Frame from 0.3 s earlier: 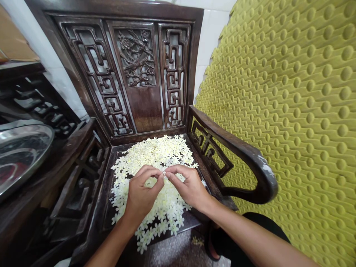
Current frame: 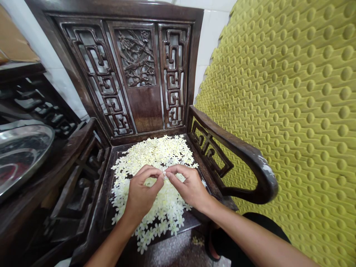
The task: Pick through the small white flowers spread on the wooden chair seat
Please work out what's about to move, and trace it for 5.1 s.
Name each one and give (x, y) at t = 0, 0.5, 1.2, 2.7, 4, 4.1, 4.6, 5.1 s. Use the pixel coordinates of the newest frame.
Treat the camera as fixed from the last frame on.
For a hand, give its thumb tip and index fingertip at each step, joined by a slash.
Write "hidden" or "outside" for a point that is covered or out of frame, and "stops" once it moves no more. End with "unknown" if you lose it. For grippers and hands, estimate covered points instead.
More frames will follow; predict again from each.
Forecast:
left hand: (162, 174)/(164, 178) (163, 175)/(166, 179) (166, 175)/(167, 181) (166, 174)/(167, 178) (169, 175)/(170, 173) (168, 175)/(170, 175) (167, 174)/(167, 178) (167, 174)/(166, 178)

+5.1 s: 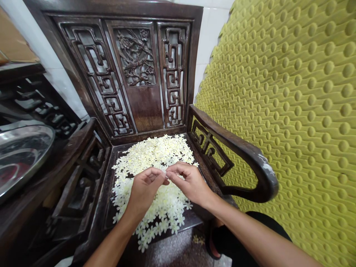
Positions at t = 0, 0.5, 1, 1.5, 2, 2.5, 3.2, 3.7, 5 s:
small white flower cluster: (166, 174) (167, 174) (165, 169) (165, 173) (167, 173) (168, 173) (168, 173) (168, 172) (187, 167)
left hand: (167, 173)/(166, 177) (166, 173)/(166, 173) (163, 169)/(166, 167) (165, 171)/(163, 169) (170, 175)/(168, 172) (166, 172)/(168, 173) (166, 171)/(169, 173) (167, 172)/(169, 173) (156, 166)/(156, 172)
right hand: (168, 173)/(165, 176) (169, 172)/(167, 175) (168, 172)/(166, 173) (168, 174)/(166, 178) (168, 171)/(168, 173) (172, 170)/(167, 175) (172, 170)/(167, 175) (172, 170)/(167, 175) (176, 160)/(175, 167)

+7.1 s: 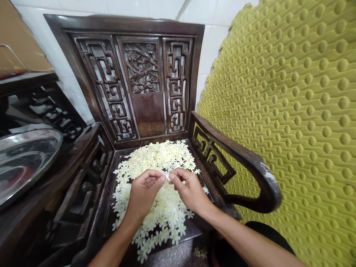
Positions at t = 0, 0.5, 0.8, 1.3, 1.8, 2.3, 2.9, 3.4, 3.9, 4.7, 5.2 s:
left hand: (166, 177)/(164, 178) (170, 180)/(167, 178) (168, 179)/(167, 178) (168, 178)/(168, 179) (168, 178)/(168, 179) (166, 179)/(167, 181) (167, 181)/(168, 183) (166, 180)/(166, 182) (166, 179)/(167, 179) (166, 180)/(168, 183) (154, 185)/(155, 189)
right hand: (170, 174)/(170, 183) (172, 173)/(172, 183) (171, 174)/(172, 184) (170, 173)/(172, 184) (170, 173)/(172, 184) (170, 175)/(172, 184) (171, 181)/(170, 187) (177, 177)/(176, 183) (177, 176)/(175, 182) (173, 179)/(173, 185) (179, 179)/(180, 188)

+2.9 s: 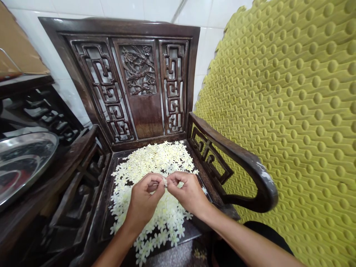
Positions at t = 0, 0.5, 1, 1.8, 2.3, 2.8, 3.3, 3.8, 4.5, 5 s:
small white flower cluster: hidden hidden hidden hidden hidden hidden hidden (154, 175) (159, 180) (161, 184)
left hand: (164, 183)/(165, 184) (163, 181)/(164, 184) (163, 181)/(164, 181) (163, 182)/(165, 185) (152, 187)/(153, 191) (148, 194)/(148, 192) (146, 195)/(146, 192) (155, 175)/(159, 179) (157, 176)/(163, 185) (166, 185)/(166, 183)
right hand: (169, 182)/(167, 188) (175, 178)/(173, 184) (174, 177)/(173, 183) (171, 180)/(171, 187) (177, 180)/(178, 189) (170, 170)/(167, 171) (165, 168)/(165, 165) (156, 179)/(154, 171) (160, 180)/(163, 187) (162, 177)/(166, 196)

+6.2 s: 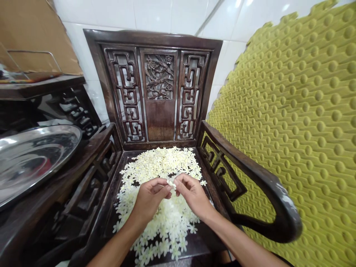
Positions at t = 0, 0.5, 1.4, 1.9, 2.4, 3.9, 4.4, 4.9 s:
left hand: (172, 185)/(170, 186) (179, 192)/(174, 198) (174, 187)/(172, 187) (181, 192)/(178, 197) (177, 188)/(177, 193) (172, 185)/(173, 193) (173, 185)/(173, 191) (174, 185)/(174, 184)
right hand: (175, 179)/(176, 190) (174, 186)/(176, 195) (176, 180)/(177, 189) (175, 183)/(181, 196) (183, 178)/(181, 191) (185, 172)/(173, 183) (175, 185)/(173, 185) (179, 182)/(178, 188)

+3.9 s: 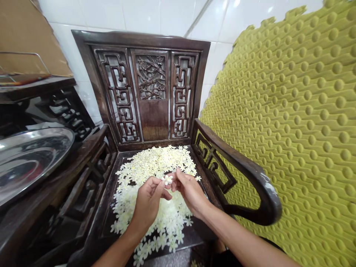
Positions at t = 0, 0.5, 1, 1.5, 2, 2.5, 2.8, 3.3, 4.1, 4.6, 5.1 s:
left hand: (166, 180)/(167, 188) (167, 180)/(168, 186) (168, 180)/(168, 180) (167, 182)/(168, 180) (171, 184)/(169, 181) (170, 184)/(168, 177) (164, 181)/(163, 178) (167, 182)/(167, 183) (164, 181)/(164, 189) stops
right hand: (178, 167)/(167, 179) (169, 180)/(167, 181) (172, 178)/(172, 183) (169, 183)/(169, 184) (173, 183)/(170, 185) (173, 182)/(171, 185) (174, 183)/(173, 185) (171, 181)/(168, 185) (169, 185)/(168, 185) stops

